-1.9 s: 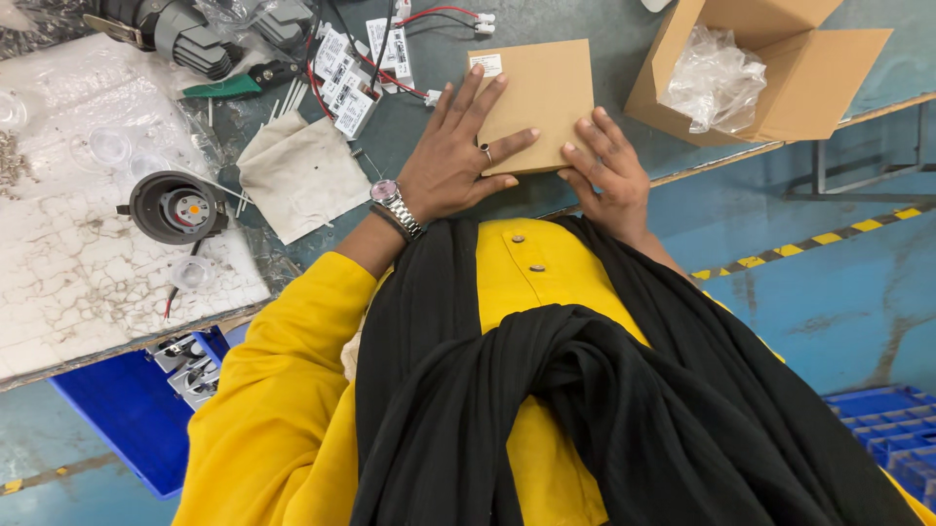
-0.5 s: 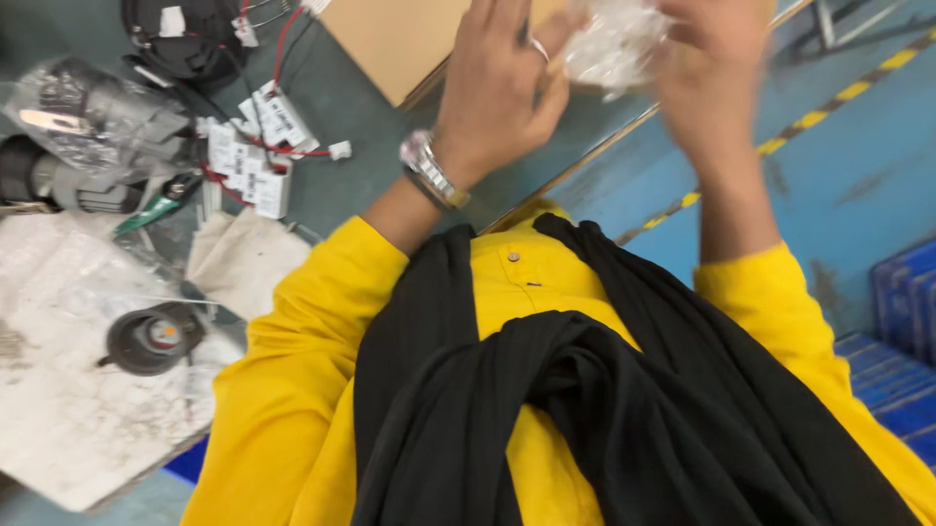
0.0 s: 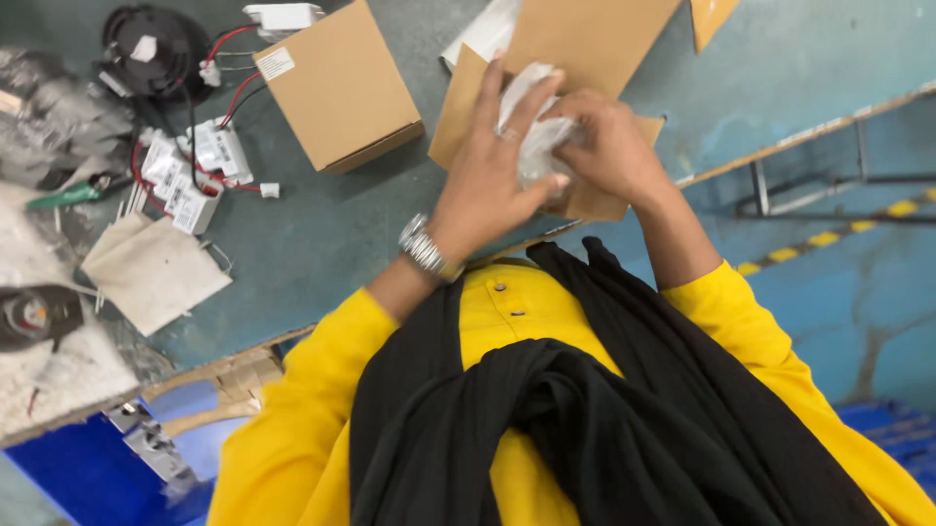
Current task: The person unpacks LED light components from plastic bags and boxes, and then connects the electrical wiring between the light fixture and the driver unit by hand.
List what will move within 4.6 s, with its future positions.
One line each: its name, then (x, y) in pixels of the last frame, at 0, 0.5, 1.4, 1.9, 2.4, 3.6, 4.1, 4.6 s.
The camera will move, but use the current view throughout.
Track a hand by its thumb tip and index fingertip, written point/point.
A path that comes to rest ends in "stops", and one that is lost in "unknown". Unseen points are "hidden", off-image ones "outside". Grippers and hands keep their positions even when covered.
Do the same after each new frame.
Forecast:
open cardboard box: (548, 124) (636, 110) (473, 163) stops
large clear plastic bag: (535, 129) (539, 131) (572, 138) (656, 134) (601, 125) (364, 369) (171, 273) (147, 299)
small clear plastic bag: hidden hidden (523, 26) (464, 175) (538, 260) hidden (311, 464) (154, 316)
left hand: (537, 165)/(539, 105) (519, 139)/(509, 77) (520, 158)/(471, 52) (407, 124)/(404, 104) (562, 263)/(540, 241) (335, 380)/(348, 371) (316, 483)/(316, 462) (152, 318)/(146, 313)
right hand: (559, 154)/(552, 120) (587, 143)/(592, 132) (650, 130)/(646, 121) (689, 104)/(700, 88) (671, 92)/(683, 69) (366, 416)/(313, 370) (141, 303)/(107, 277) (87, 310)/(70, 301)

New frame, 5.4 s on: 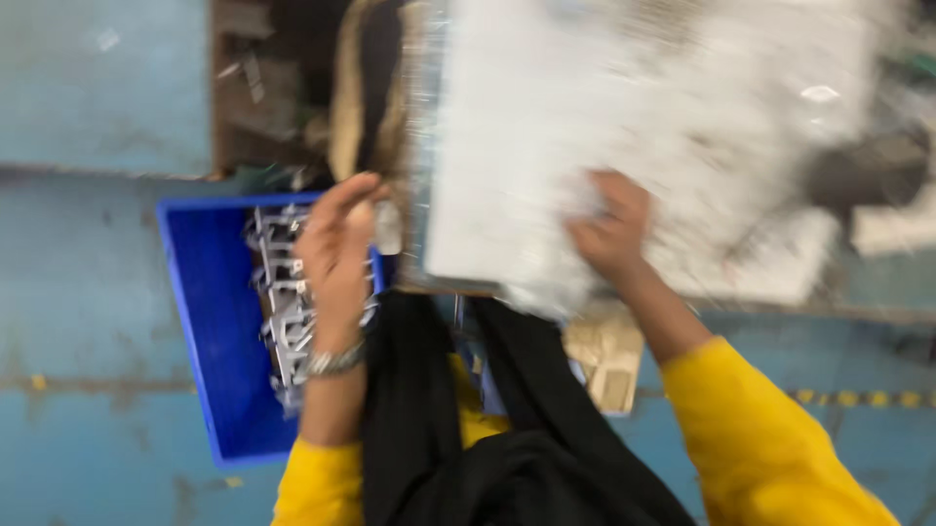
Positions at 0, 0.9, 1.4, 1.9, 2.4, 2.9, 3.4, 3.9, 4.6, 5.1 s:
large clear plastic bag: (556, 256) (856, 409) (868, 373) outside outside outside outside outside outside outside
left hand: (370, 212)/(366, 182) (838, 329)/(852, 342) (887, 278)/(892, 273) outside outside outside outside outside outside outside
right hand: (572, 208)/(593, 178) outside (910, 428)/(873, 383) outside outside outside outside outside outside outside

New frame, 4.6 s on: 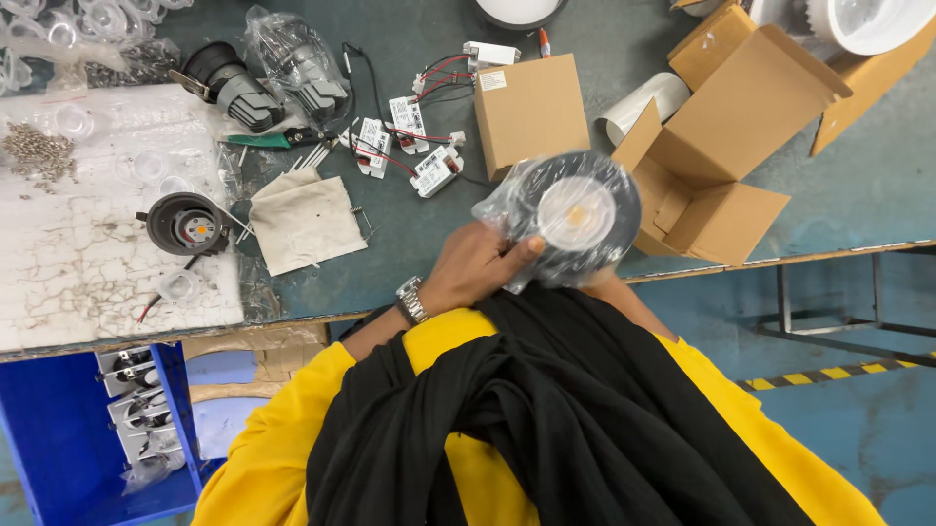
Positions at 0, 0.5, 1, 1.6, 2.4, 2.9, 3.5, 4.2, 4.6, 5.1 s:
open cardboard box: (699, 183) (699, 183) (699, 183) (699, 183) (699, 183) (699, 183) (699, 183) (699, 183) (699, 183) (799, 203)
large clear plastic bag: (563, 219) (577, 227) (604, 186) (616, 290) (702, 219) (697, 235) (682, 235) (721, 249) (717, 233) (736, 213)
round black LED downlight: (576, 213) (567, 228) (562, 193) (618, 302) (662, 219) (636, 248) (628, 244) (661, 255) (654, 241) (672, 222)
white LED driver with wires: (436, 171) (436, 171) (436, 171) (455, 207) (618, 199) (639, 189) (625, 200) (620, 202) (603, 202) (631, 192)
left hand: (539, 237)/(510, 240) (510, 210)/(528, 193) (558, 203)/(528, 143) (458, 229)/(466, 184) (634, 231)/(652, 166) (636, 186)/(671, 170) (638, 197)/(650, 185) (654, 232)/(660, 215) (634, 221)/(629, 200) (659, 188)/(658, 171)
right hand: (576, 191)/(558, 166) (579, 216)/(565, 183) (632, 238)/(654, 153) (632, 315)/(626, 255) (660, 220)/(683, 180) (628, 242)/(660, 216) (660, 221)/(657, 212) (680, 225)/(694, 233) (668, 229)/(690, 225) (697, 219)/(712, 210)

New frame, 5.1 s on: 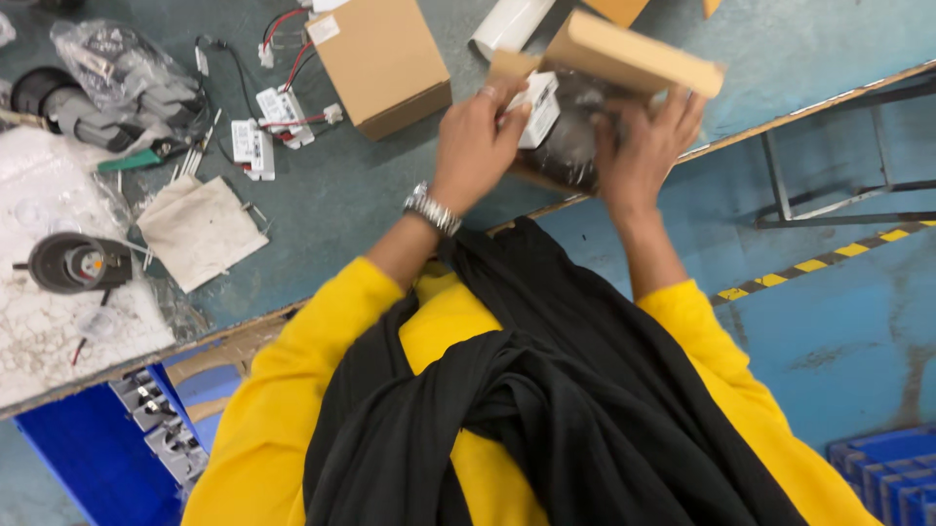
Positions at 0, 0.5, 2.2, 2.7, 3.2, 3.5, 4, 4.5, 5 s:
open cardboard box: (592, 117) (694, 12) stops
large clear plastic bag: (570, 131) (559, 130) (499, 77) (376, 82) stops
round black LED downlight: (573, 134) (557, 132) hidden hidden (265, 257) (140, 226) (95, 233) stops
white LED driver with wires: (535, 108) (527, 79) hidden hidden (108, 198) (195, 268) (175, 274) (154, 279) (154, 279)
metal spring clip: (256, 215) (256, 215) hidden hidden hidden hidden (372, 174) (401, 175) (402, 178)
left hand: (524, 110)/(520, 89) (503, 80)/(517, 61) unknown
right hand: (600, 121)/(611, 107) (584, 124)/(592, 87) (517, 62)/(517, 61) (404, 92)/(379, 14) (382, 187)/(371, 157) (301, 208)/(290, 176) (373, 180)/(375, 165) (409, 172)/(414, 165) (408, 176)/(406, 163)

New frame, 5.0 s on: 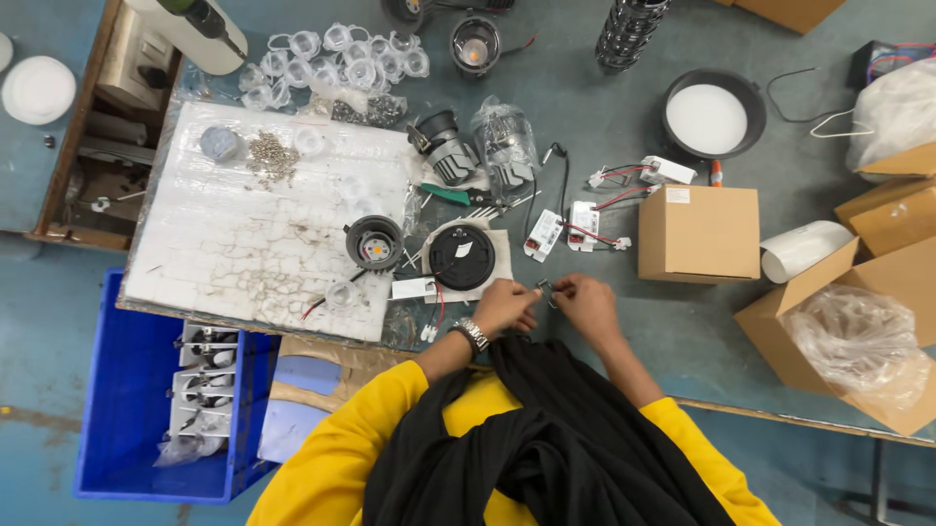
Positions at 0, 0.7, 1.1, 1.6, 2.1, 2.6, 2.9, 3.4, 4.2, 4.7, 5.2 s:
round black LED downlight: (462, 256) (462, 256) (462, 256) (462, 256) (457, 242) (490, 251) (519, 268) (501, 279) (480, 287) (472, 290) (473, 294)
metal spring clip: (546, 291) (529, 276) (524, 310) (524, 315) (507, 253) (514, 289) (536, 309) (543, 324) (539, 328) stops
left hand: (540, 290)/(536, 304) (533, 276)/(527, 294) (523, 295)/(520, 314) (518, 298)/(518, 323) (476, 274)/(485, 222) (480, 312)/(509, 262) (515, 338)/(529, 288) (531, 331)/(535, 302) (524, 330)/(535, 304) (539, 329)/(532, 309) (537, 322)/(533, 310)
right hand: (555, 294)/(558, 283) (539, 288)/(534, 268) (532, 308)/(523, 293) (532, 316)/(526, 304) (511, 271)/(507, 263) (520, 296)/(514, 294) (541, 321)/(535, 317) (551, 326)/(545, 327) stops

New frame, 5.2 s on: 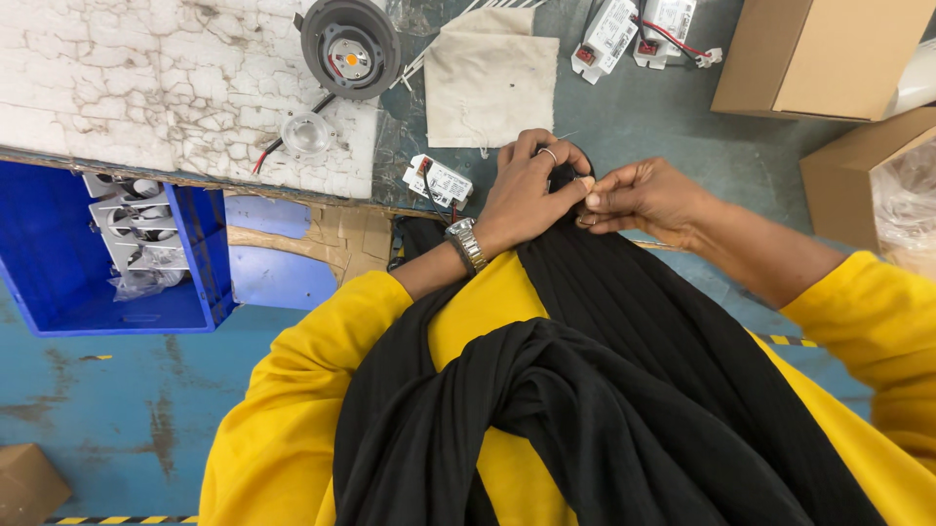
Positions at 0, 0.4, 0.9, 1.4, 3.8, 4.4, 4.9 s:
round black LED downlight: (563, 175) (564, 179) (573, 183) (569, 183) (615, 110) (589, 109) (589, 109)
metal spring clip: hidden hidden hidden hidden hidden (694, 147) (647, 173)
left hand: (586, 188)/(580, 169) (580, 192)/(584, 170) (581, 224)/(584, 161) (576, 222)/(576, 150) (581, 113)/(578, 80) (665, 161)/(671, 172) (654, 170)/(604, 187)
right hand: (593, 198)/(588, 199) (591, 202)/(591, 196) (606, 198)/(604, 187) (592, 171)/(589, 166) unknown

